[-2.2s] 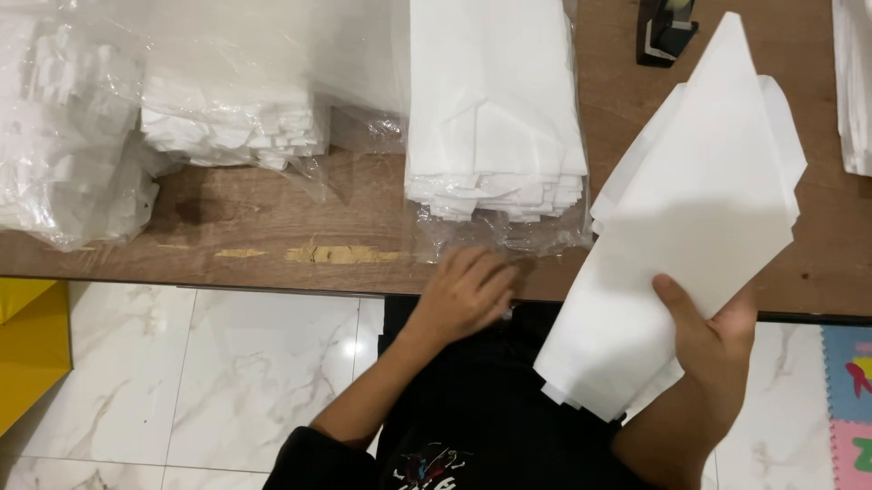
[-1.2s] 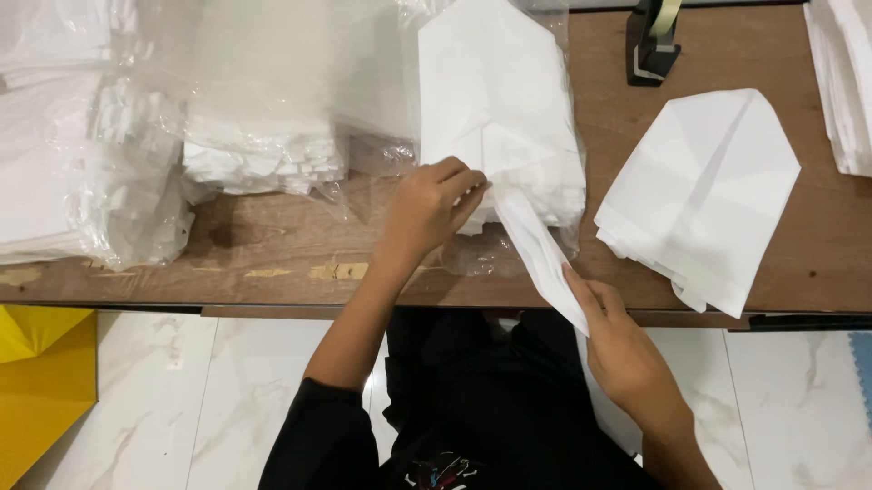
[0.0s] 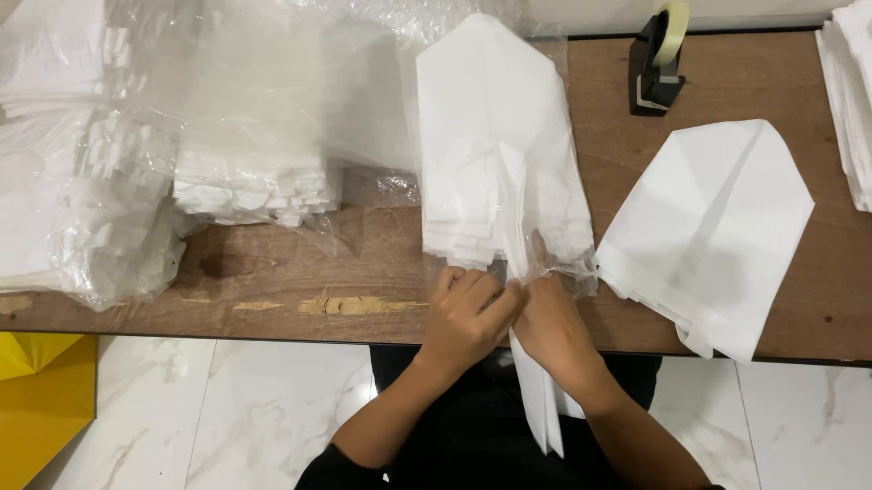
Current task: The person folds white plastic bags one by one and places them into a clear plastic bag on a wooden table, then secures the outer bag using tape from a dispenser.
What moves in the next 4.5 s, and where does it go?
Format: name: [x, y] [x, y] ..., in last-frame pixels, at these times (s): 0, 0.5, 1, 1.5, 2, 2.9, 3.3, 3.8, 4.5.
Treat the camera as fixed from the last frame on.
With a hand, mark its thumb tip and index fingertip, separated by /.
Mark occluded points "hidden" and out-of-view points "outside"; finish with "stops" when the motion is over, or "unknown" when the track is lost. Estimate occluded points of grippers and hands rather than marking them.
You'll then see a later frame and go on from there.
folded white bags: [525, 299] [510, 290] [505, 284] [505, 280] [506, 245] [505, 185] [506, 166] [501, 150] [501, 136]
left hand: [516, 280]/[516, 292] [518, 330]/[495, 308] [469, 339]/[440, 290] [445, 390]/[433, 394] [436, 350]/[432, 343] [444, 323]/[415, 316] [451, 301]/[443, 276] [457, 290]/[477, 256] [474, 295]/[488, 262]
right hand: [511, 291]/[513, 275] [524, 278]/[537, 236] [593, 284]/[587, 318] [569, 336]/[595, 330] [583, 300]/[578, 300] [583, 291]/[575, 278] [555, 307]/[575, 260] [549, 269]/[559, 244] [510, 260]/[516, 235]

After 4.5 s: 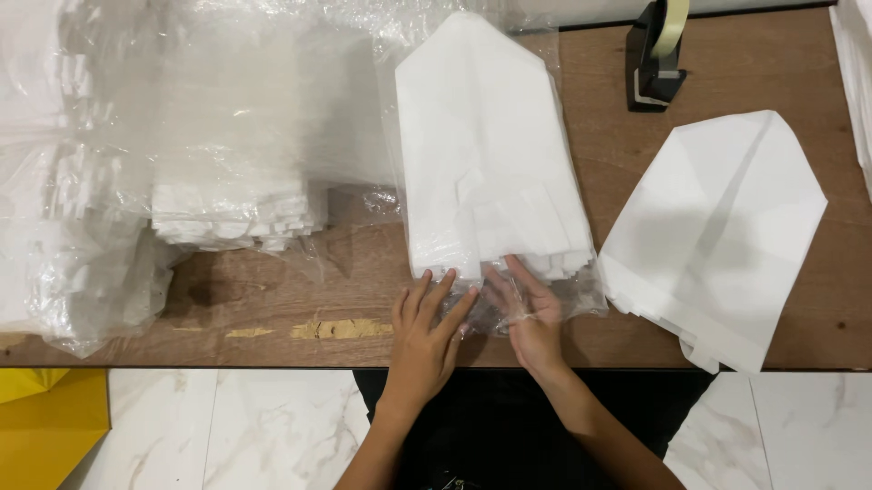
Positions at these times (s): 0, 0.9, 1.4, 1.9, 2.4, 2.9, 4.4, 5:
folded white bags: [719, 235] [719, 235] [714, 226] [736, 217] [827, 214] [499, 198] [476, 202] [477, 191]
left hand: [466, 323]/[479, 289] [490, 307]/[488, 259] [475, 270]/[481, 250] [495, 287]/[496, 269] [589, 329]/[608, 297] [469, 279]/[438, 233] [455, 319]/[393, 249] [482, 327]/[451, 271]
right hand: [503, 283]/[508, 255] [496, 336]/[490, 304] [623, 315]/[644, 264] [714, 280]/[712, 258] [793, 354]/[825, 347] [582, 346]/[680, 255] [527, 322]/[547, 284] [508, 331]/[548, 278]

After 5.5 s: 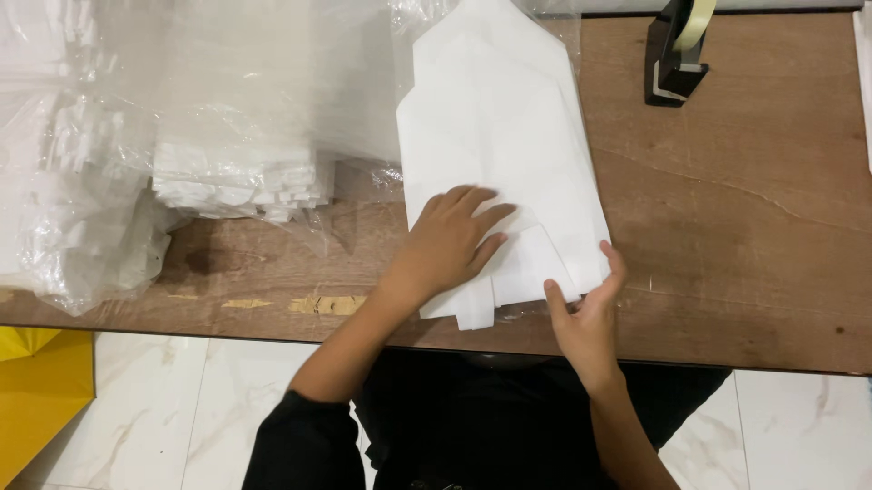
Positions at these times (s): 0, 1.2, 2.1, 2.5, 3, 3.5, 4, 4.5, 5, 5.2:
folded white bags: [497, 184] [496, 183] [481, 188] [485, 190] [484, 190] [484, 191] stops
left hand: [504, 238]/[510, 210] [439, 89]/[403, 47] [476, 131]/[474, 78] [424, 118]/[399, 79] [449, 140]/[445, 100] [438, 109]/[430, 72] [511, 224]/[522, 198] [467, 232]/[455, 181] [419, 263]/[390, 219] [438, 278]/[397, 238]
right hand: [546, 287]/[605, 246] [537, 280]/[580, 249] [536, 284]/[577, 251] [533, 286]/[576, 252] [531, 288]/[575, 253] [534, 285]/[577, 252] [533, 286]/[578, 252] [535, 288]/[580, 255] [533, 290]/[581, 254] [538, 292]/[589, 256]

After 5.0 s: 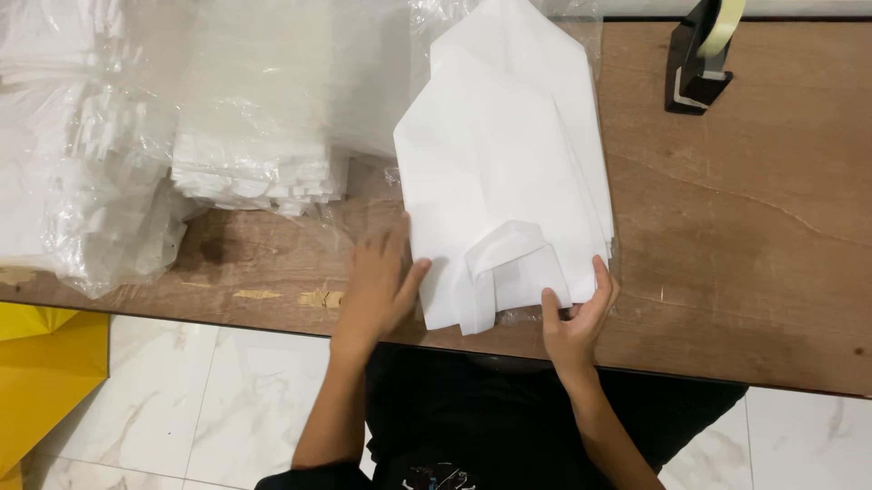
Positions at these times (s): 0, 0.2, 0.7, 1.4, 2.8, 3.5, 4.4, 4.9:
folded white bags: [495, 193] [495, 196] [502, 200] [503, 188] [545, 201] [549, 202] [600, 216] [597, 234]
left hand: [431, 261]/[403, 216] [449, 277]/[409, 235] [438, 276]/[398, 241] [436, 284]/[397, 244] [525, 360]/[545, 309] [503, 317]/[508, 295] [534, 395]/[531, 369] [535, 402]/[546, 374]
right hand: [543, 293]/[594, 259] [549, 296]/[603, 262] [552, 297]/[620, 268] [572, 304]/[597, 263] [567, 289]/[592, 241] [549, 302]/[579, 244] [627, 213]/[633, 196] [612, 247]/[632, 202]

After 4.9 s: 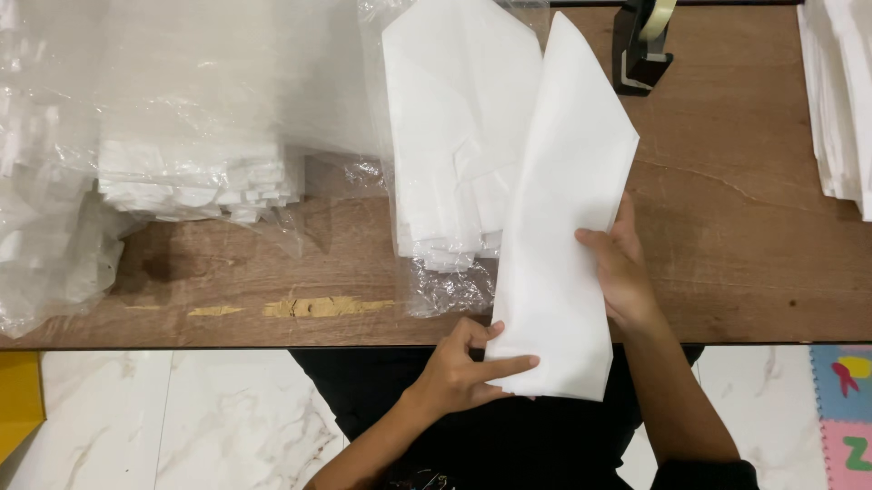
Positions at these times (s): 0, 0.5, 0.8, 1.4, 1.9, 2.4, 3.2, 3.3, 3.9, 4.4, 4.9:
folded white bags: [564, 218] [640, 244] [681, 285] [633, 381] [598, 365] [553, 329] [525, 309] [527, 312] [523, 310] [508, 298] [507, 289]
clear plastic packing bag: [470, 150] [470, 150] [470, 150] [485, 150] [497, 148] [498, 137] [486, 149] stops
left hand: [518, 388]/[527, 359] [510, 367]/[521, 358] [503, 320]/[474, 303] [487, 246]/[480, 247] [505, 245]/[492, 245] [521, 278]/[505, 289] [509, 325]/[479, 357] [519, 340]/[481, 369] [478, 358]/[476, 364] [439, 325]/[446, 326] [427, 293]/[451, 289]
right hand: [580, 229]/[594, 183] [662, 202]/[695, 159] [693, 258]/[730, 210] [655, 353]/[605, 348] [601, 332]/[575, 280] [565, 335]/[561, 266] [509, 325]/[521, 261] [527, 325]/[523, 268] [558, 299]/[541, 284] [566, 309]/[561, 286] [584, 323]/[570, 291]

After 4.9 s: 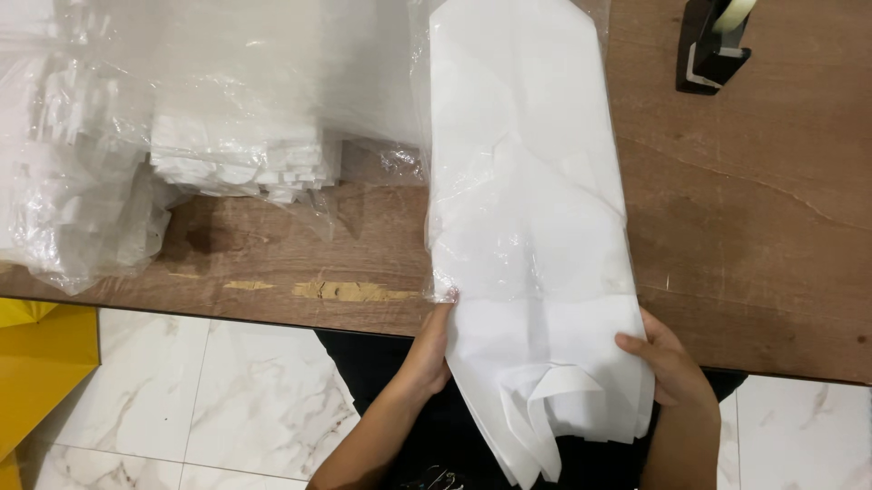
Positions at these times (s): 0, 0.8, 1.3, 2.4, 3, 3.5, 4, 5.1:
folded white bags: [538, 293] [541, 283] [532, 264] [537, 242] [531, 216] [534, 194] [533, 182] [527, 149]
left hand: [455, 290]/[480, 288] [469, 325]/[467, 308] [494, 341]/[480, 318] [497, 325]/[469, 301] [485, 308]/[469, 297] [496, 364]/[468, 304] [495, 347]/[476, 306] [483, 297]/[488, 292]
right hand: [618, 337]/[605, 300] [631, 335]/[616, 306] [602, 330]/[605, 304] [577, 332]/[658, 298] [547, 377]/[611, 308] [563, 336]/[641, 293] [561, 330]/[629, 292] [555, 324]/[546, 317]

